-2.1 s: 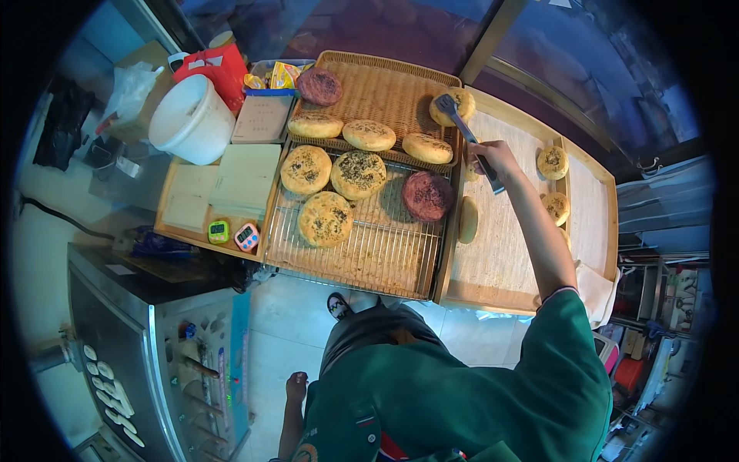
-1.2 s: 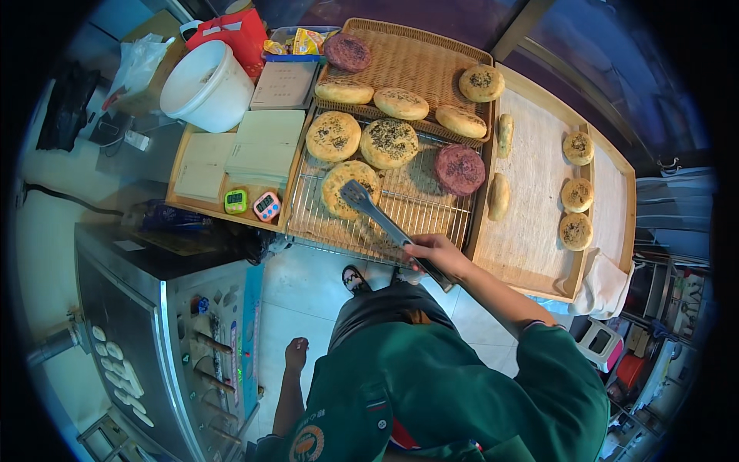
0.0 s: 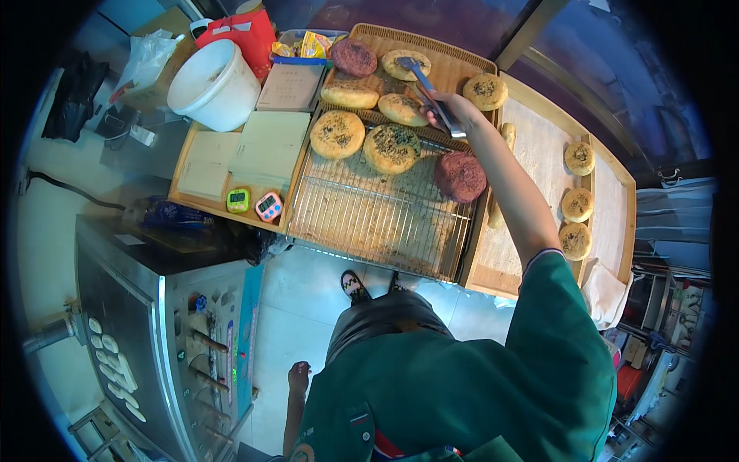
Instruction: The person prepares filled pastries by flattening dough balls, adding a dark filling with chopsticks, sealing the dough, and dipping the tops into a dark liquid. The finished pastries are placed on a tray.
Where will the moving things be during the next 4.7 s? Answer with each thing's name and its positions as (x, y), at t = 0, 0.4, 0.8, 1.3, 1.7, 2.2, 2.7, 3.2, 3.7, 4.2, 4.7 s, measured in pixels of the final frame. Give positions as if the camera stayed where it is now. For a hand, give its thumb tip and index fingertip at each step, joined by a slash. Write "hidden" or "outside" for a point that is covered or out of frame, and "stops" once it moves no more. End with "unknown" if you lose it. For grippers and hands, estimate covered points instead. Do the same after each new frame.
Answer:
metal tongs: (431, 95) (400, 257) (347, 314) (305, 357) (273, 425) (201, 453) (153, 422) (136, 426) (154, 433) (144, 414) (146, 406)
left hand: (305, 365)/(307, 366) (304, 356)/(303, 358) (310, 370)/(313, 369) (380, 426)/(381, 426) (371, 437)/(373, 434) (348, 454)/(352, 452) (334, 455)/(338, 453) (315, 454)/(317, 452) (310, 456)/(312, 455) outside outside/(295, 461)
right hand: (429, 89)/(423, 102) (418, 279)/(413, 280) (366, 331)/(367, 333) (328, 370)/(326, 358) (288, 431)/(289, 423) (207, 454)/(212, 453) (152, 423)/(158, 424) (132, 428)/(139, 425) (149, 437)/(157, 432) (151, 420)/(148, 412) (147, 408)/(151, 406)

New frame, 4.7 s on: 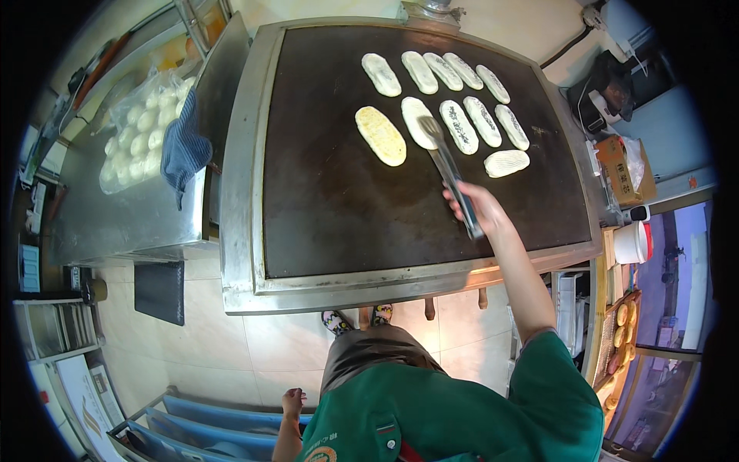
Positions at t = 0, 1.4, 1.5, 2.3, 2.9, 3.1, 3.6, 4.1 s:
metal tongs: (450, 176) (598, 327) (599, 330) hidden hidden hidden hidden hidden
oval flatbread: (419, 122) (445, 129) (445, 129) (445, 129) (445, 129) (445, 129) (445, 129) hidden
left hand: (299, 389)/(301, 390) (327, 363)/(327, 365) (337, 368)/(334, 370) (378, 407)/(373, 405) (368, 459)/(367, 457) outside (247, 455)/(249, 453) (158, 461)/outside
right hand: (459, 183)/(446, 185) (587, 337)/(590, 341) (590, 340)/(593, 344) (539, 308)/(537, 298) (376, 419)/(368, 416) (345, 431)/(336, 427) (259, 390)/(253, 381) (156, 375)/(154, 371)

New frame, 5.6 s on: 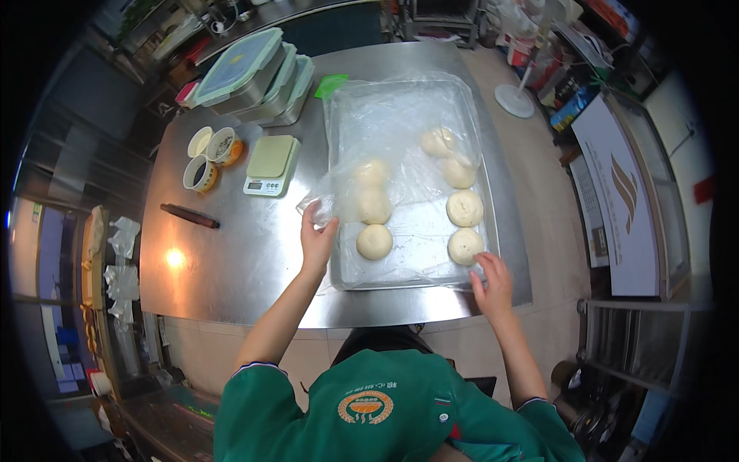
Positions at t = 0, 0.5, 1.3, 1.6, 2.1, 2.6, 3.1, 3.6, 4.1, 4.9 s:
clear plastic sheet: (395, 156) (403, 138) (409, 135) stops
dark wooden rolling pin: (189, 216) (189, 216) (184, 187) (179, 177) (185, 185) stops
steel container of dark filling: (242, 79) (242, 79) (242, 79) (242, 79) (260, 75) (222, 231) (241, 263) (237, 267) (227, 262) (239, 260)
clear green-rimmed lid: (237, 66) (237, 66) (237, 66) (237, 66) (253, 63) (213, 224) (233, 259) (233, 263) (225, 258) (231, 94)
left hand: (334, 217)/(322, 201) (365, 203)/(363, 197) (199, 217)/(195, 201) (182, 173)/(177, 164) (230, 71)/(238, 77) (195, 248)/(201, 245) (236, 301)/(244, 301) (199, 251)/(206, 255) (189, 244)/(193, 247) (204, 261)/(203, 250)
right hand: (470, 275)/(474, 260) (391, 273)/(388, 257) (276, 201)/(272, 187) (282, 150)/(287, 141) (282, 53)/(289, 59) (237, 214)/(243, 211) (240, 219)/(250, 215) (272, 265)/(282, 272) (257, 255)/(275, 265) (244, 106)/(230, 98)

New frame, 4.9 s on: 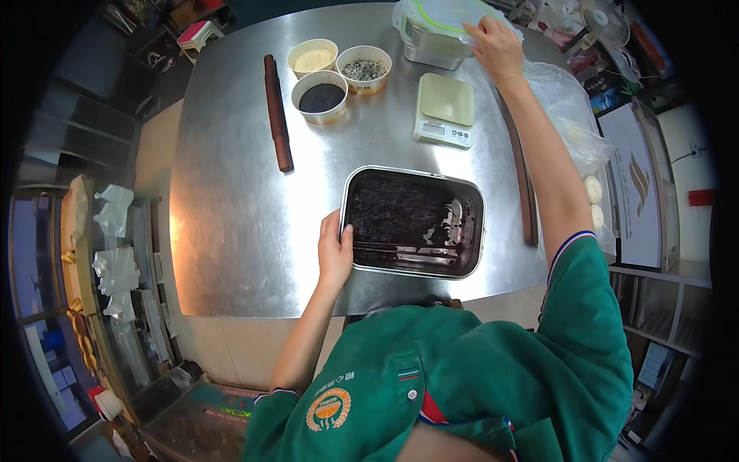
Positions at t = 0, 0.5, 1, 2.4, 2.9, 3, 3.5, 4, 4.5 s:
pale green digital scale: (445, 111) (443, 111) (443, 111) (478, 154) stops
steel container of dark filling: (412, 223) (380, 206) (369, 193) (376, 168) stops
clear green-rimmed lid: (456, 16) (466, 31) stops
white dough ball: (553, 208) (553, 208) (553, 208) (553, 208) (542, 214) (550, 211) (467, 243) (470, 249) (454, 246)
left hand: (349, 227)/(341, 210) (334, 153)/(328, 137) (324, 190)/(302, 170) (474, 213)/(474, 178) (470, 236)/(468, 202) (472, 273)/(475, 239) (449, 292)/(452, 264) (481, 238)/(477, 210) (444, 245)/(435, 241)
right hand: (477, 40)/(466, 22) (454, 147)/(452, 132) (452, 153)/(452, 133) (505, 242)/(508, 234) (541, 217)/(554, 201) (547, 215)/(560, 194) (489, 262)/(487, 247) (494, 258)/(498, 235) (458, 276)/(464, 228)

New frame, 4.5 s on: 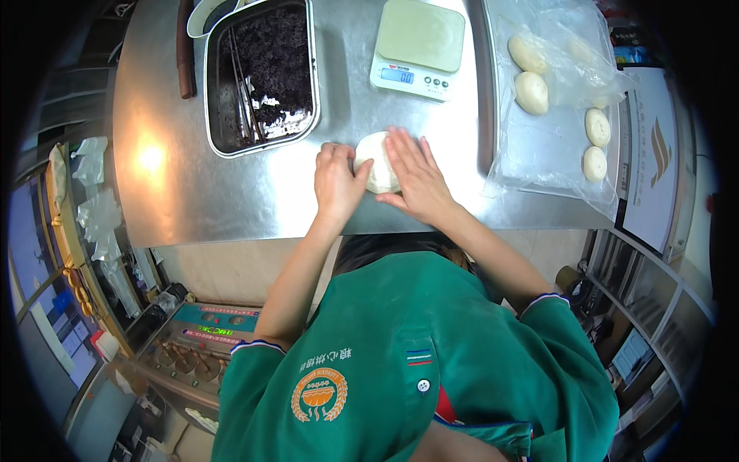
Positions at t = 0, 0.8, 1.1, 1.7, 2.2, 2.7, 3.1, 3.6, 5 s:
white dough ball: (379, 162) (319, 186) (280, 220) (274, 184) (291, 165) (290, 163) (290, 161) (246, 151) (258, 184)
pair of dark chopsticks: (240, 84) (240, 84) (243, 83) (256, 132) (298, 61) (303, 99) (308, 106) (310, 123) (295, 100)
left hand: (364, 159)/(352, 153) (281, 170)/(317, 142) (245, 215)/(273, 184) (240, 166)/(274, 147) (255, 149)/(290, 129) unknown
right hand: (381, 200)/(387, 140) (376, 95)/(367, 81) (256, 93)/(252, 92) (270, 128)/(261, 122) (290, 68)/(308, 66) (296, 107)/(309, 101) (302, 116)/(314, 110) (343, 135)/(336, 121) (296, 92)/(298, 95)

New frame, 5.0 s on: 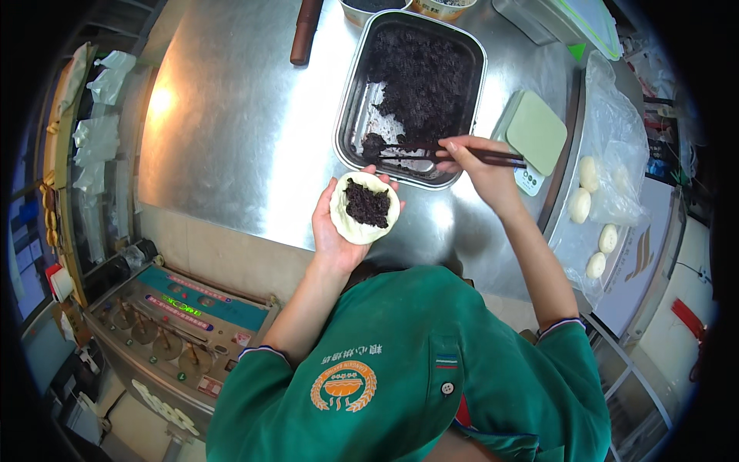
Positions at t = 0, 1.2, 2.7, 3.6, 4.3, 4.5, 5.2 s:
white dough ball: (365, 207) (361, 159) (402, 160) (543, 162) (499, 161) stops
pair of dark chopsticks: (450, 154) (433, 229) (462, 240) (551, 221) (542, 201) (532, 218) (559, 212)
left hand: (333, 181)/(371, 166) (316, 138)/(357, 109) (355, 138)/(397, 110) (528, 117)/(559, 124) (482, 129)/(463, 116) (471, 159)/(449, 140) (422, 208)/(424, 201)
right hand: (451, 145)/(443, 145) (442, 269)/(443, 250) (465, 276)/(468, 254) (578, 196)/(559, 168) (561, 169)/(543, 165) (555, 182)/(533, 177) (563, 214)/(560, 204)

